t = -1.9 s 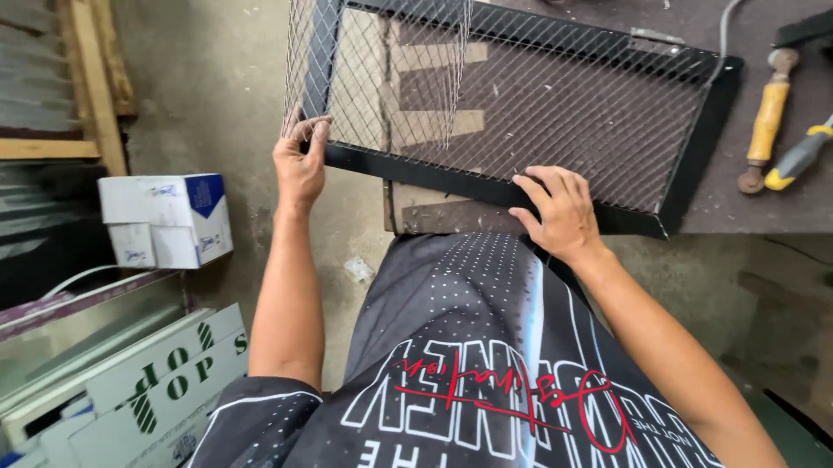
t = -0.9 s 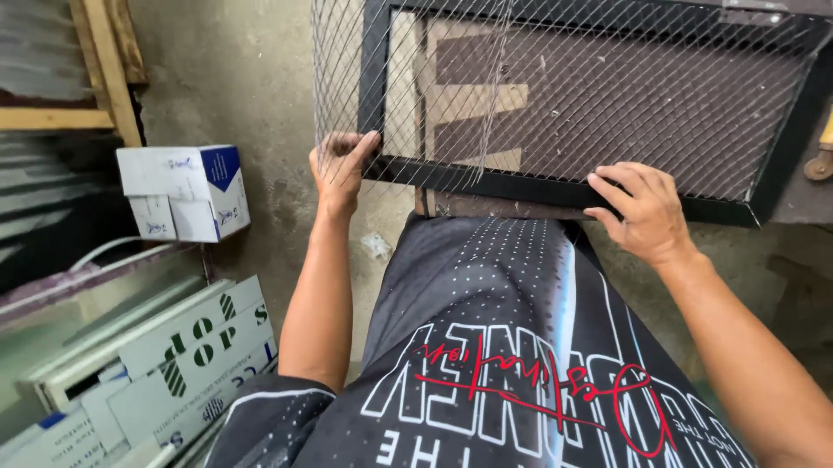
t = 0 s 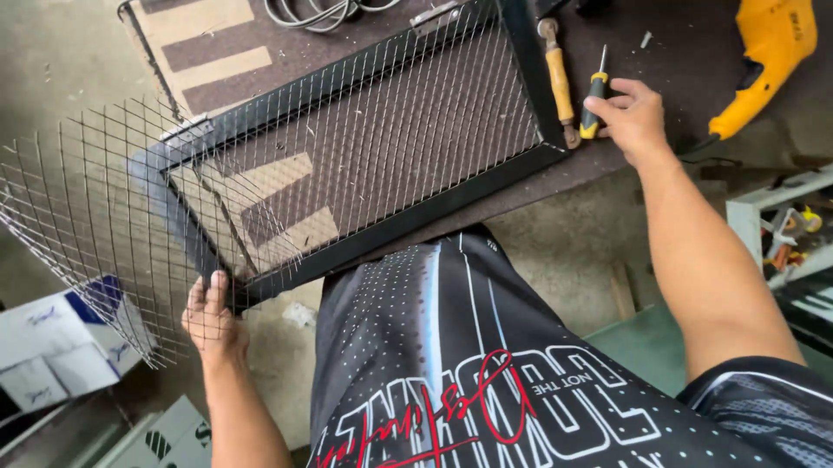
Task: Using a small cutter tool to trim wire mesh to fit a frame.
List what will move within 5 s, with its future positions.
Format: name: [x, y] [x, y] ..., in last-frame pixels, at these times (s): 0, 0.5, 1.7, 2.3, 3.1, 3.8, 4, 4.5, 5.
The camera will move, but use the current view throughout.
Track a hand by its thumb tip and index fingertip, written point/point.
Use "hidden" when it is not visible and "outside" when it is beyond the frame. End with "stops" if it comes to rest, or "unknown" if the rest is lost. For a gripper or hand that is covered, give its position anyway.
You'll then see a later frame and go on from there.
black metal frame with wire mesh: [364, 153] [369, 122] [202, 155] [195, 148] [207, 148] [206, 146] [209, 152] [200, 151] [198, 148]
yellow and gray screwdriver: [596, 96] [566, 137] [147, 266] [125, 265] [77, 263] [137, 271] [165, 259] [147, 259] [130, 261]
left hand: [215, 276]/[210, 272] [187, 253]/[179, 245] [143, 236]/[92, 205] [140, 234]/[92, 203] [149, 230]/[112, 202] [141, 232]/[100, 203] [140, 233]/[101, 203] [131, 237]/[100, 211] [129, 240]/[89, 210]
right hand: [590, 102]/[608, 84] [557, 160]/[565, 138] [186, 275]/[203, 252] [176, 270]/[175, 253] [144, 278]/[129, 267] [175, 286]/[188, 261] [199, 266]/[221, 242] [187, 260]/[202, 242] [180, 272]/[177, 249]

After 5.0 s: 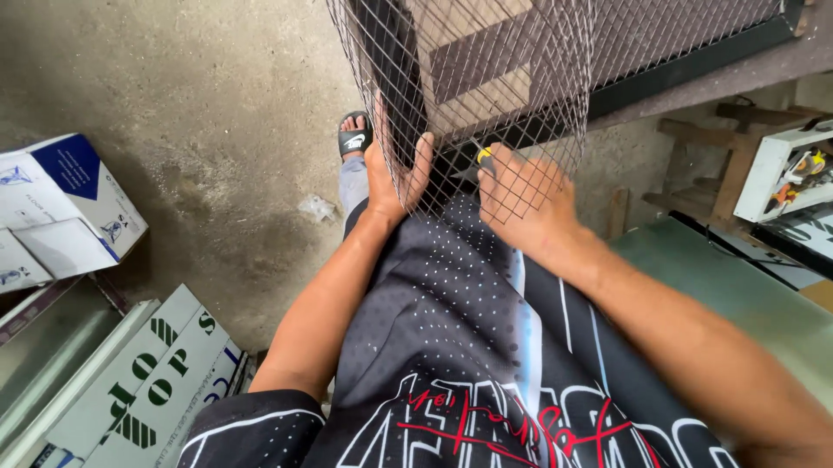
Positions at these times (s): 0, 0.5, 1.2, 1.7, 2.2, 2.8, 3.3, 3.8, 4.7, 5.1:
black metal frame with wire mesh: [579, 29] [583, 39] [583, 43] [572, 40] [577, 43] [573, 33] [583, 38] stops
yellow and gray screwdriver: [485, 160] [506, 148] [497, 159] [515, 146] [514, 144] [522, 140] [528, 138] [530, 134] [536, 143] [550, 134]
left hand: [424, 137]/[385, 96] [429, 135]/[403, 104] [430, 140]/[404, 108] [425, 136]/[406, 114] [430, 141]/[418, 128] [427, 135]/[401, 108] [430, 135]/[405, 100] [430, 140]/[390, 99] [439, 141]/[420, 114] [434, 140]/[406, 108]
right hand: [486, 179]/[494, 152] [509, 157]/[519, 145] [507, 164]/[517, 158] [517, 176]/[511, 163] [518, 153]/[527, 140] [526, 148]/[534, 131] [529, 149]/[538, 136] [533, 153]/[534, 137] [542, 155]/[548, 144] [552, 149]/[559, 135]

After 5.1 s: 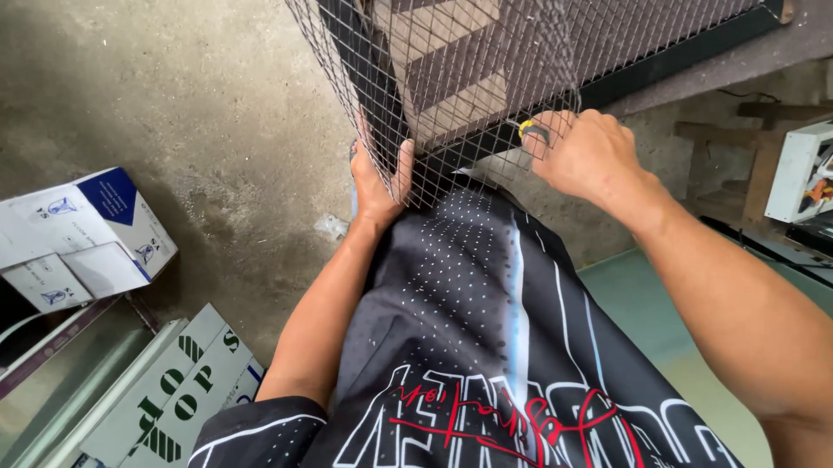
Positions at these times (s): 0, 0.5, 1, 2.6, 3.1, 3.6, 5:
black metal frame with wire mesh: [560, 29] [567, 32] [568, 34] hidden hidden hidden [643, 36]
yellow and gray screwdriver: [532, 130] [529, 138] [548, 129] [528, 199] [544, 185] hidden [640, 145]
right hand: [531, 146]/[545, 130] [532, 150]/[543, 137] [547, 141]/[558, 133] [533, 228]/[535, 149] [553, 219]/[546, 133] [524, 237]/[495, 206] [645, 157]/[641, 143]

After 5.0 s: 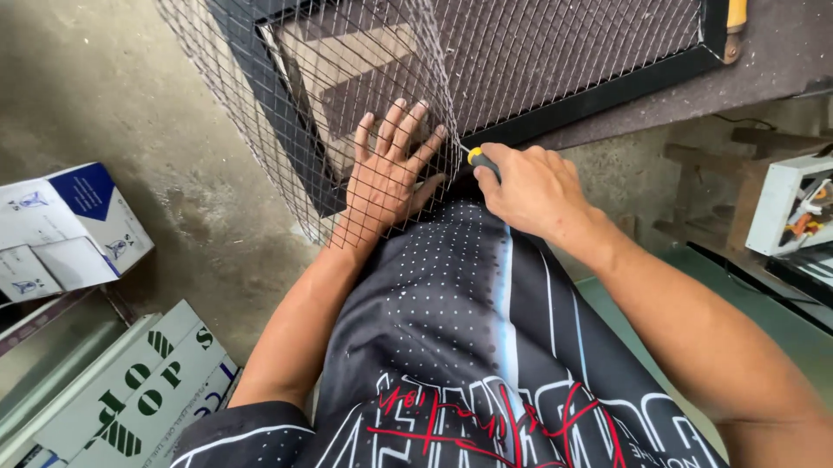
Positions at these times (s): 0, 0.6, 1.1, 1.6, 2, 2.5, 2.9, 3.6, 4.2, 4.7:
black metal frame with wire mesh: [482, 55] [480, 49] [473, 51] [470, 41] [463, 42] [460, 47] [458, 41] [454, 47] [458, 41] [460, 40]
yellow and gray screwdriver: [480, 160] [470, 149] [488, 143] [469, 138] [491, 130] [486, 128] [476, 140] [489, 127] [515, 123] [515, 123]
right hand: [481, 171]/[487, 158] [467, 161]/[481, 163] [489, 149]/[496, 147] [469, 148]/[483, 155] [492, 136]/[499, 135] [489, 132]/[492, 133] [474, 152]/[489, 150] [489, 131]/[500, 137] [512, 129]/[515, 122] [512, 128]/[517, 125]

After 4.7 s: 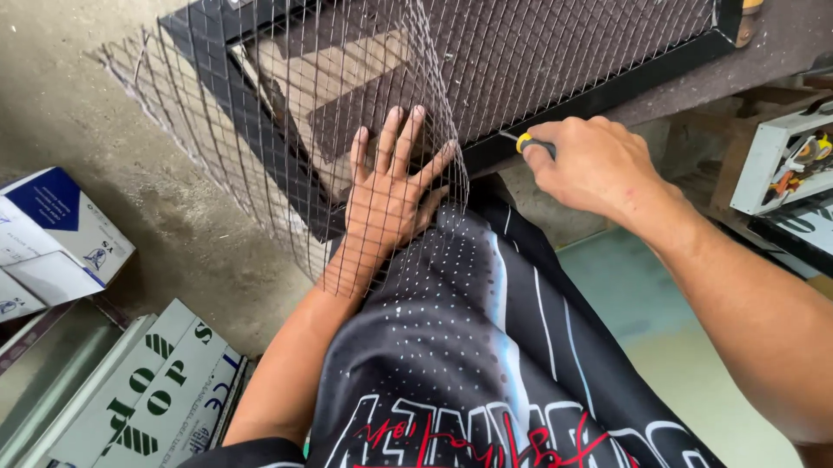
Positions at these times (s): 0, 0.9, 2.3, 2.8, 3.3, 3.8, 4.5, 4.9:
black metal frame with wire mesh: [466, 58] [464, 60] [460, 56] [460, 52] [517, 30] [515, 47] [476, 54] [470, 53]
yellow and gray screwdriver: [531, 144] [537, 139] [539, 132] [536, 123] [658, 125] [600, 139] [558, 132] [577, 118]
left hand: [446, 192]/[453, 144] [443, 191]/[450, 144] [437, 192]/[443, 145] [438, 192]/[443, 143] [452, 192]/[450, 154] [533, 152]/[536, 99] [529, 153]/[530, 106] [525, 153]/[531, 101]
right hand: [530, 152]/[533, 144] [538, 147]/[540, 139] [539, 138]/[539, 128] [537, 131]/[547, 125] [666, 135]/[664, 123] [609, 150]/[595, 114] [560, 145]/[556, 118] [572, 132]/[571, 122]

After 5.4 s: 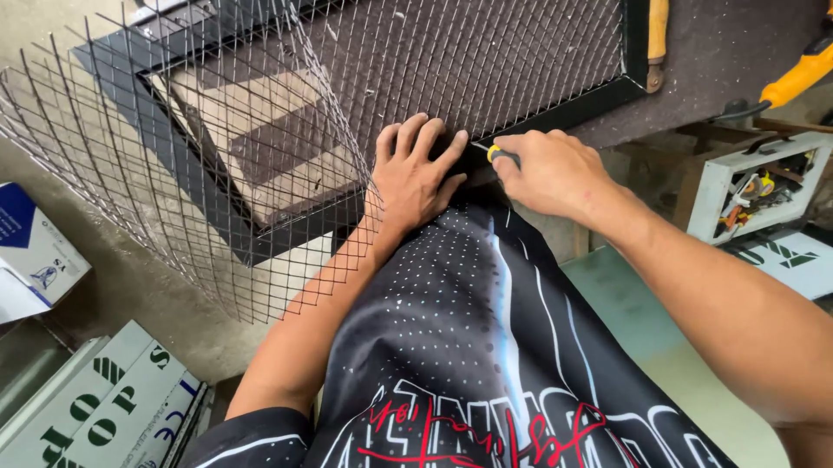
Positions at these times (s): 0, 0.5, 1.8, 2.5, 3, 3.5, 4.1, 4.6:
black metal frame with wire mesh: [397, 91] [403, 86] [386, 101] [388, 95] [382, 101] [381, 94] [378, 100] [379, 92]
yellow and gray screwdriver: [498, 155] [489, 150] [509, 157] [496, 156] [511, 158] [507, 144] [523, 145] [512, 146]
left hand: [462, 179]/[466, 133] [463, 178]/[466, 132] [459, 182]/[468, 130] [462, 182]/[473, 134] [459, 185]/[472, 133] [466, 185]/[479, 133] [461, 185]/[483, 126] [464, 185]/[486, 128]
right hand: [499, 161]/[499, 149] [487, 163]/[496, 158] [507, 158]/[507, 144] [496, 167]/[504, 166] [508, 160]/[511, 146] [510, 151]/[510, 140] [521, 150]/[527, 134] [509, 156]/[513, 152]

